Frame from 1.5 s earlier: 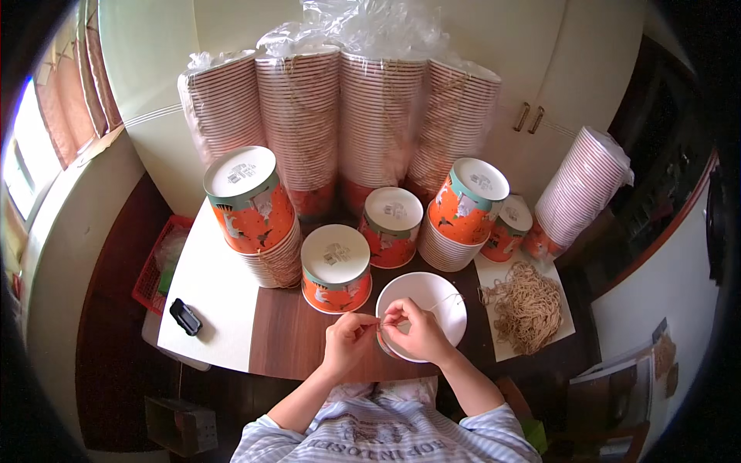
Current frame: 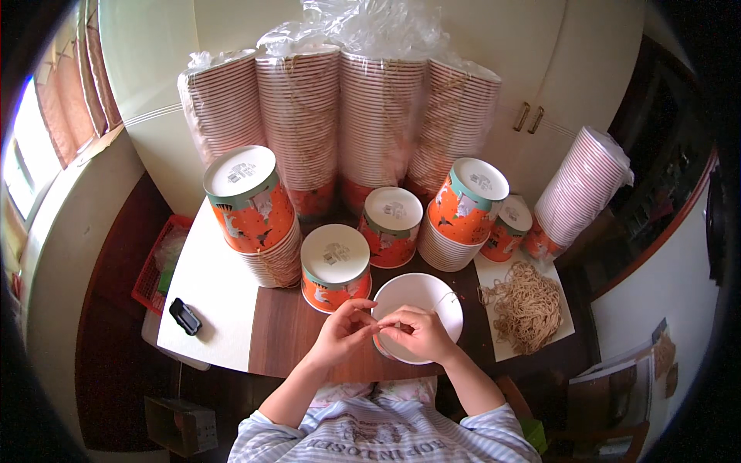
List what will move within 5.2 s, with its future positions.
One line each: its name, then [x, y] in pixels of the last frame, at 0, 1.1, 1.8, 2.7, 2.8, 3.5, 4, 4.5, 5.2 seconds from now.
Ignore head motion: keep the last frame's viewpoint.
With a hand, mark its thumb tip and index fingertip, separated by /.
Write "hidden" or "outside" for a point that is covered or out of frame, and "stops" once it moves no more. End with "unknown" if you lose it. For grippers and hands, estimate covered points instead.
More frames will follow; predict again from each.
orange printed paper bucket: [418, 317] [415, 315] [412, 314] [409, 314] [409, 315] [409, 314] [407, 316] [395, 304] [396, 305]
piece of tan twine: [377, 325] [379, 324] [380, 326] [381, 327] [381, 326] [380, 331] [362, 346] [381, 351] [382, 353]
left hand: [373, 326]/[373, 302] [372, 325]/[372, 323] [372, 327]/[372, 326] [374, 333]/[376, 325] [373, 334]/[374, 325] [369, 335]/[369, 329] [353, 344]/[354, 338] [373, 360]/[372, 354] [376, 359]/[380, 358]
right hand: [386, 330]/[384, 322] [388, 321]/[388, 320] [387, 323]/[386, 321] [386, 324]/[387, 324] [385, 323]/[386, 324] [386, 327]/[391, 317] [373, 375]/[373, 363] [390, 361]/[391, 356] [390, 368]/[390, 365]

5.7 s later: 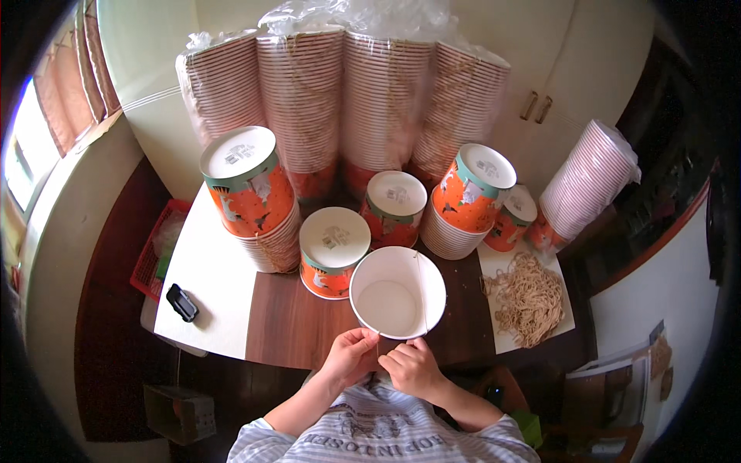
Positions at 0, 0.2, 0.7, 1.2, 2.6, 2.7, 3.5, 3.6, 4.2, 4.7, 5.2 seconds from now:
orange printed paper bucket: [397, 293] [400, 291] [403, 290] [407, 290] [223, 139] [225, 138] [246, 175] stops
orange printed paper bucket: [333, 253] [333, 253] [333, 253] [333, 253] [333, 253] [333, 253] [333, 253] [333, 253] [333, 253] [333, 261] [337, 277]
piece of tan twine: [380, 346] [381, 343] [386, 340] [386, 337] [235, 207] [237, 205] hidden hidden hidden hidden hidden
left hand: [373, 333]/[376, 337] [379, 331]/[378, 334] [383, 331]/[383, 332] [384, 326]/[382, 327] [186, 165]/[194, 171] [189, 164]/[196, 169] [220, 206]/[222, 206] [222, 207]/[223, 206] [222, 210]/[223, 210] [228, 239]/[229, 241] [283, 303]/[284, 285]
right hand: [390, 363]/[387, 363] [387, 364]/[390, 366] [391, 357]/[395, 361] [387, 362]/[390, 364] [288, 140]/[282, 142] [287, 141]/[281, 142] [292, 174]/[283, 174] [292, 177]/[283, 176] [295, 184]/[288, 179] [311, 220]/[317, 210] [362, 264]/[367, 261]

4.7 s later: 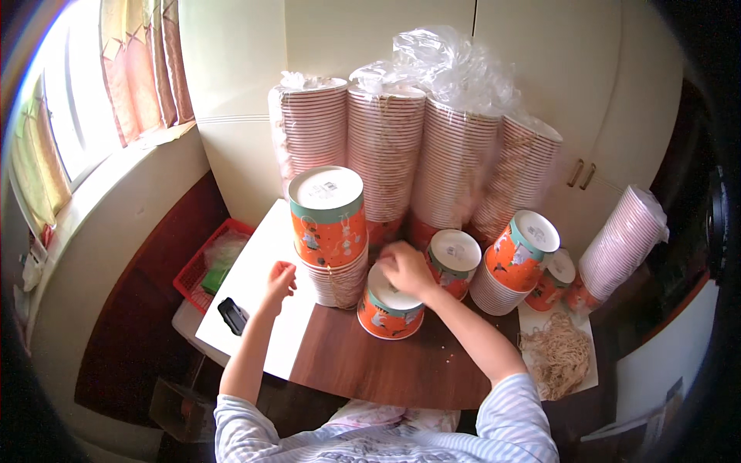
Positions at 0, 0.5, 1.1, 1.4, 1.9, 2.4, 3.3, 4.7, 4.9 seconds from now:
orange printed paper bucket: [389, 303] [393, 319] [420, 345] [442, 330] [458, 333] [367, 336] [349, 344] [449, 349] [450, 349]
piece of tan twine: hidden hidden hidden hidden hidden hidden hidden [589, 286] [560, 294]
left hand: [295, 266]/[295, 269] [339, 333]/[344, 317] [379, 333]/[372, 330] [391, 325]/[390, 321] [404, 335]/[406, 325] [402, 326]/[403, 321] [376, 342]/[377, 337] [409, 344]/[408, 331] [406, 336]/[404, 325]
right hand: [379, 263]/[386, 255] [421, 308]/[426, 306] [468, 309]/[458, 315] [508, 305]/[495, 301] [530, 317]/[517, 312] [470, 357]/[471, 354] [423, 359]/[426, 349] [611, 242]/[605, 240] [558, 264]/[556, 259]

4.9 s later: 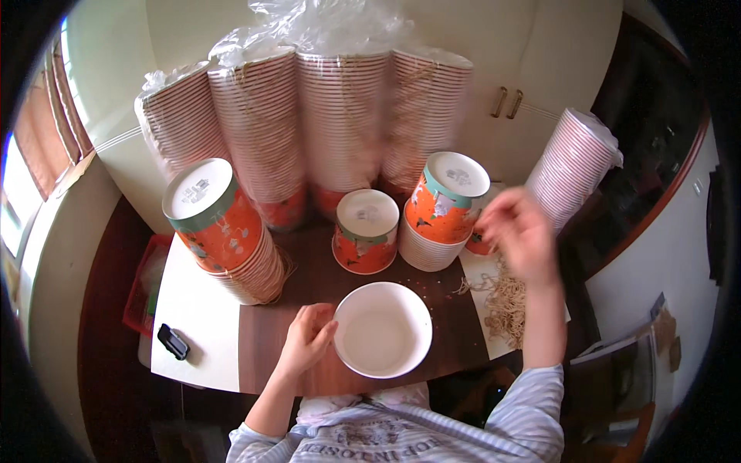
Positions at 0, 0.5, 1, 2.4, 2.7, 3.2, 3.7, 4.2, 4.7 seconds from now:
piece of tan twine: [498, 257] [427, 301] [424, 306] [416, 304] [416, 304] [414, 303] [351, 331] [348, 325] [338, 327]
left hand: [335, 323]/[330, 311] [336, 324]/[350, 327] [342, 331]/[341, 330] [333, 344]/[332, 330] [332, 343]/[333, 331] [315, 342]/[318, 340] [320, 323]/[324, 318] [339, 329]/[342, 325] [329, 323]/[329, 322]
right hand: [489, 219]/[485, 212] [366, 330]/[360, 323] [353, 333]/[350, 326] [347, 332]/[345, 329] [346, 332]/[345, 330] [354, 337]/[353, 326] [364, 332]/[360, 322] [359, 328]/[350, 323] [351, 341]/[351, 336]

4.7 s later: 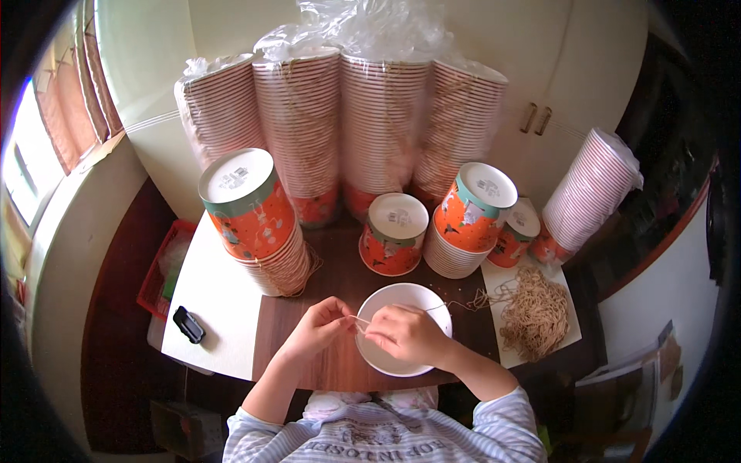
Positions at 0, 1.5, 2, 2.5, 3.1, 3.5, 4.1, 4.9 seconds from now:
left hand: [352, 319]/[351, 318] [351, 332]/[349, 325] [345, 338]/[345, 339] [342, 318]/[349, 317] [353, 328]/[352, 322] [353, 329]/[352, 322] [341, 335]/[345, 330] [351, 330]/[352, 327]
right hand: [373, 338]/[373, 333] [363, 326]/[365, 320] stops

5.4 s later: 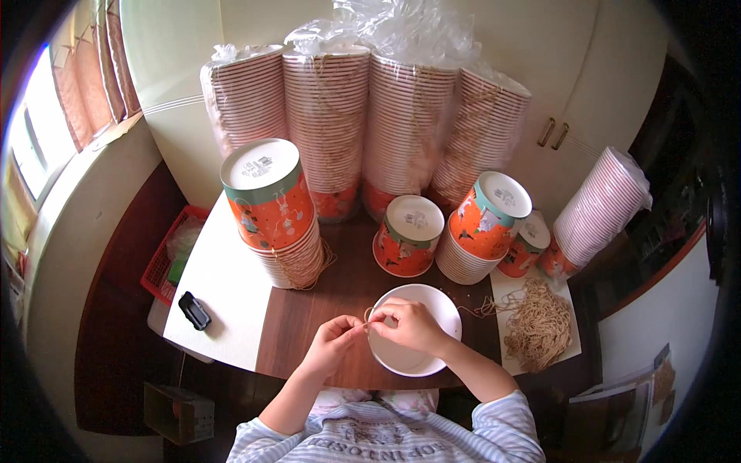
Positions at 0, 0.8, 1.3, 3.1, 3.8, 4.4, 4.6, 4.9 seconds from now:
orange printed paper bucket: [415, 330] [412, 335] [412, 336] [411, 334] [411, 334] [410, 335] [409, 332] [416, 312]
piece of tan twine: [367, 319] [368, 327] [369, 327] [368, 329] [370, 330] [368, 340] [363, 358] [371, 348]
left hand: [361, 328]/[362, 326] [363, 324]/[367, 326] [361, 332]/[366, 326] [360, 324]/[356, 322] [360, 326]/[358, 323] [358, 334]/[354, 331] [350, 346]/[345, 343] [351, 353]/[348, 350]
right hand: [373, 326]/[375, 321] [376, 335]/[367, 325] [377, 326]/[378, 321] [380, 330]/[381, 328] [381, 331]/[385, 332] [380, 350]/[382, 345] [376, 384]/[378, 378] [385, 373]/[389, 372]

